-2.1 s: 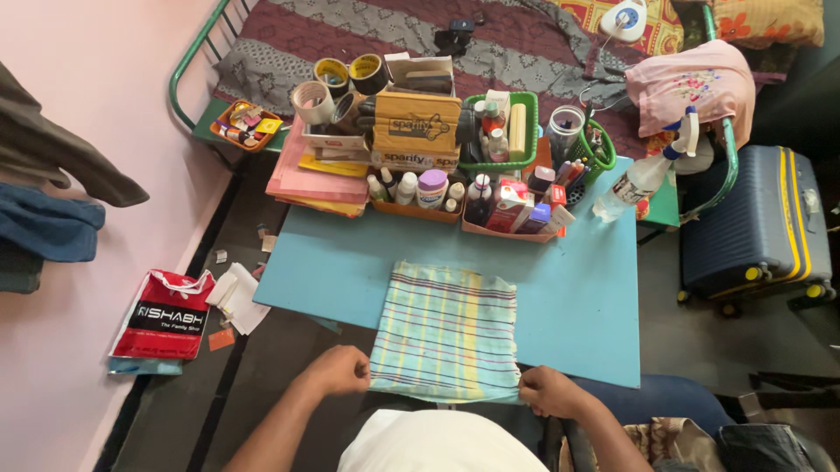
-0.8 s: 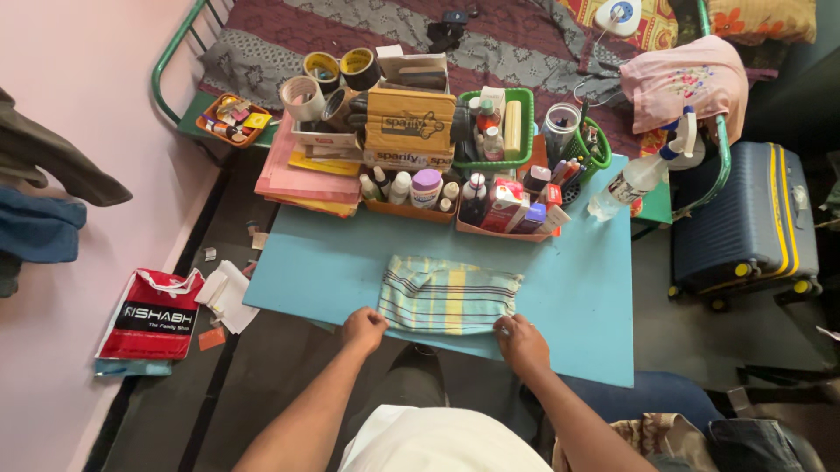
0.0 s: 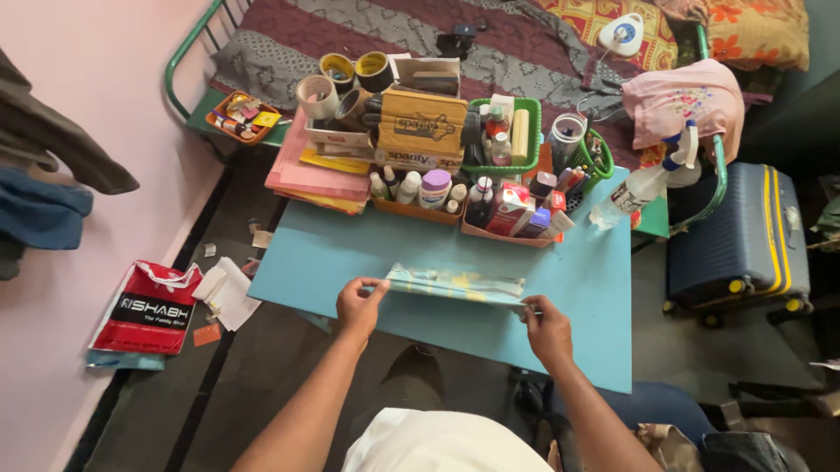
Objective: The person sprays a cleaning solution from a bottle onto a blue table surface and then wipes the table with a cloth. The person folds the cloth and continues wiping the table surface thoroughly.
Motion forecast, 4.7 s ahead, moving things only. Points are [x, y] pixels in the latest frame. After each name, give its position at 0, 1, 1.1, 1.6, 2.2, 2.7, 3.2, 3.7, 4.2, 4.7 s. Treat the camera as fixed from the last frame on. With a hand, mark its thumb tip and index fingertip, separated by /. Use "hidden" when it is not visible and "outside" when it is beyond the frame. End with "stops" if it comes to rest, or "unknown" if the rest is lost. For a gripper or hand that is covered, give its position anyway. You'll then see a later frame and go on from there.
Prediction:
light blue and yellow plaid cloth: [454, 286] [395, 242] [391, 238] [376, 240] [370, 221] [331, 275] [323, 268] [330, 253] [335, 273] [325, 249]
left hand: [385, 284]/[380, 288] [327, 231]/[321, 232] [324, 219]/[317, 220] [331, 194]/[326, 192] [321, 176]/[334, 170] [269, 242]/[279, 241] [277, 222]/[285, 224] [291, 236]/[315, 226] [289, 245]/[299, 247] [285, 209]/[293, 210]
right hand: [526, 308]/[525, 302] [471, 255]/[470, 249] [465, 252]/[465, 247] [441, 269]/[444, 268] [410, 277]/[415, 276] [330, 339]/[336, 337] [332, 334]/[340, 336] [335, 282]/[360, 283] [321, 273]/[353, 282] [312, 276]/[337, 266]

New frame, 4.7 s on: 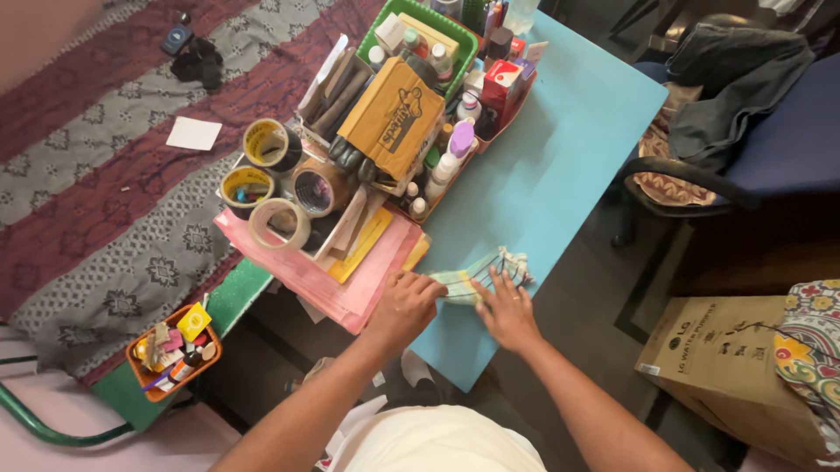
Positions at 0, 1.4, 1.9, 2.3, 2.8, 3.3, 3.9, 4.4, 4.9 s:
light blue and yellow plaid cloth: [478, 279] [459, 309] [425, 290] [488, 289] [460, 333] [425, 306] [428, 307] [446, 266] [489, 269]
left hand: [433, 303]/[444, 292] [413, 332]/[410, 294] [406, 341]/[394, 305] [409, 343]/[390, 312] [413, 345]/[392, 312] [417, 335]/[377, 301] [399, 312]/[398, 310] [413, 324]/[398, 312] [405, 320]/[392, 311]
right hand: [476, 310]/[474, 280] [446, 334]/[445, 292] [409, 310]/[414, 274] [470, 300]/[469, 265] [458, 340]/[443, 312] [425, 321]/[410, 292] [428, 326]/[410, 303] [436, 282]/[429, 255] [479, 284]/[466, 255]

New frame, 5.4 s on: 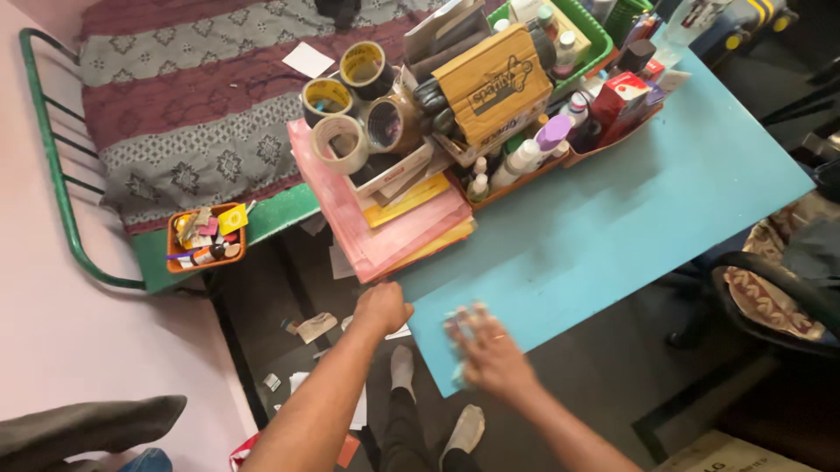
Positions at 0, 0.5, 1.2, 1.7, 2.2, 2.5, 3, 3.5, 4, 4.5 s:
light blue and yellow plaid cloth: [469, 344] [473, 304] [522, 287] [504, 236] [583, 199] [546, 269] [542, 201] [608, 216] [545, 292] [504, 280]
left hand: [407, 307]/[395, 303] [444, 316]/[412, 281] [462, 315]/[441, 272] [462, 310]/[443, 268] [459, 308]/[441, 266] [460, 306]/[441, 265] [461, 308]/[443, 266] [463, 309]/[443, 268] [467, 315]/[441, 270] [461, 313]/[448, 270]
right hand: [467, 358]/[452, 316] [474, 322]/[464, 281] [512, 302]/[512, 257] [483, 252]/[497, 215] [548, 200]/[580, 171] [545, 284]/[534, 243] [513, 220]/[544, 181] [576, 228]/[607, 193] [544, 316]/[535, 271] [501, 303]/[502, 262]

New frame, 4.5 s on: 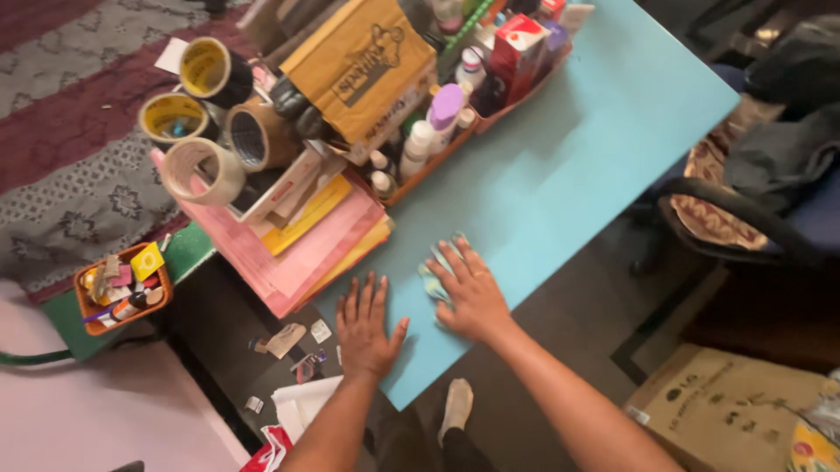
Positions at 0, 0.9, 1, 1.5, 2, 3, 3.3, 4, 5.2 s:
light blue and yellow plaid cloth: [444, 273] [552, 193] [565, 177] [589, 166] [605, 126] [648, 53] [553, 108] [598, 99] [574, 145]
left hand: [406, 318]/[381, 277] [396, 318]/[381, 274] [400, 319]/[387, 274] [521, 235]/[497, 199] [563, 181]/[528, 146] [564, 176]/[526, 145] [579, 166]/[525, 144] [596, 163]/[529, 139] [601, 161]/[532, 137]
right hand: [446, 297]/[437, 254] [541, 210]/[541, 165] [550, 195]/[561, 150] [603, 189]/[573, 156] [607, 157]/[596, 123] [642, 79]/[640, 44] [548, 129]/[539, 93] [612, 116]/[598, 84] [580, 160]/[562, 134]

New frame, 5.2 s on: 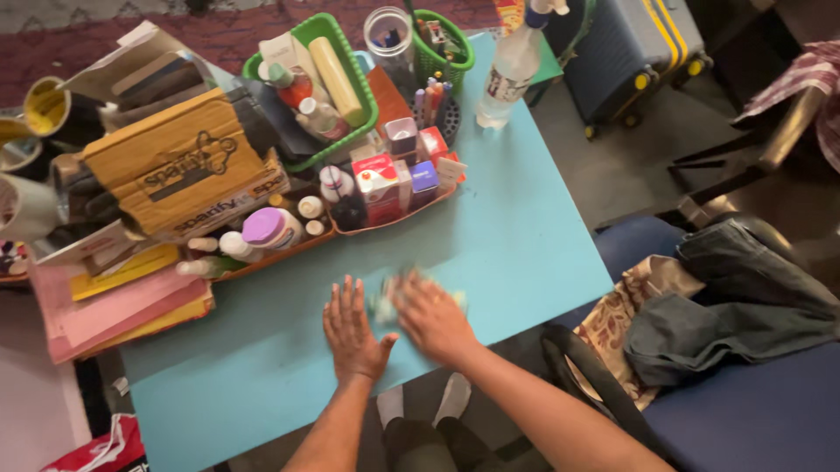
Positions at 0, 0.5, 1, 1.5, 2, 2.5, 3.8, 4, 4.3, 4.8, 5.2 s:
light blue and yellow plaid cloth: [407, 299] [573, 244] [486, 305] [478, 162] [508, 237] [483, 156] [474, 262] [486, 308] [557, 200] [521, 150] [570, 253]
left hand: [403, 334]/[356, 282] [403, 327]/[358, 282] [408, 327]/[364, 281] [404, 327]/[361, 282] [406, 323]/[365, 282] [407, 320]/[367, 279] [399, 317]/[367, 282] [397, 317]/[366, 282] [398, 316]/[367, 281] [403, 317]/[369, 280] [410, 329]/[369, 282]
right hand: [408, 316]/[398, 284] [557, 254]/[579, 236] [503, 322]/[486, 294] [465, 173]/[477, 143] [502, 257]/[503, 227] [473, 171]/[476, 143] [470, 286]/[478, 254] [496, 329]/[491, 296] [546, 221]/[558, 190] [516, 171]/[526, 142] [555, 273]/[574, 251]

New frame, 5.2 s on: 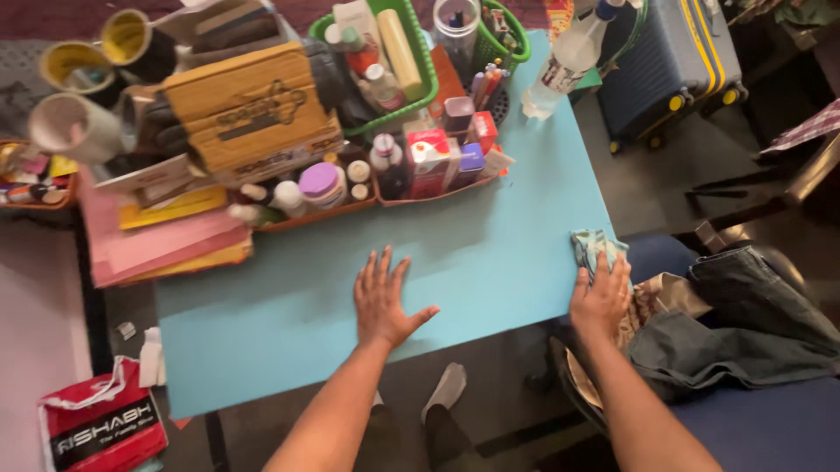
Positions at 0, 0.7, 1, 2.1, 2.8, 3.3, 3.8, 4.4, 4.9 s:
light blue and yellow plaid cloth: [598, 253] [260, 373] [164, 392] [542, 189] [550, 220] [259, 294] [214, 384] [499, 300] [553, 203]
left hand: [435, 307]/[401, 257] [233, 451]/[196, 423] [185, 464]/[142, 434] [425, 299]/[405, 257] [396, 318]/[382, 276] [151, 416]/[93, 395] [193, 416]/[154, 390] [460, 317]/[453, 276] [538, 249]/[530, 210]
right hand: [581, 271]/[602, 252] [246, 409]/[251, 364] [149, 427]/[125, 396] [538, 210]/[547, 177] [523, 241]/[545, 210] [252, 324]/[257, 279] [231, 410]/[207, 383] [504, 330]/[500, 298] [550, 227]/[553, 195]

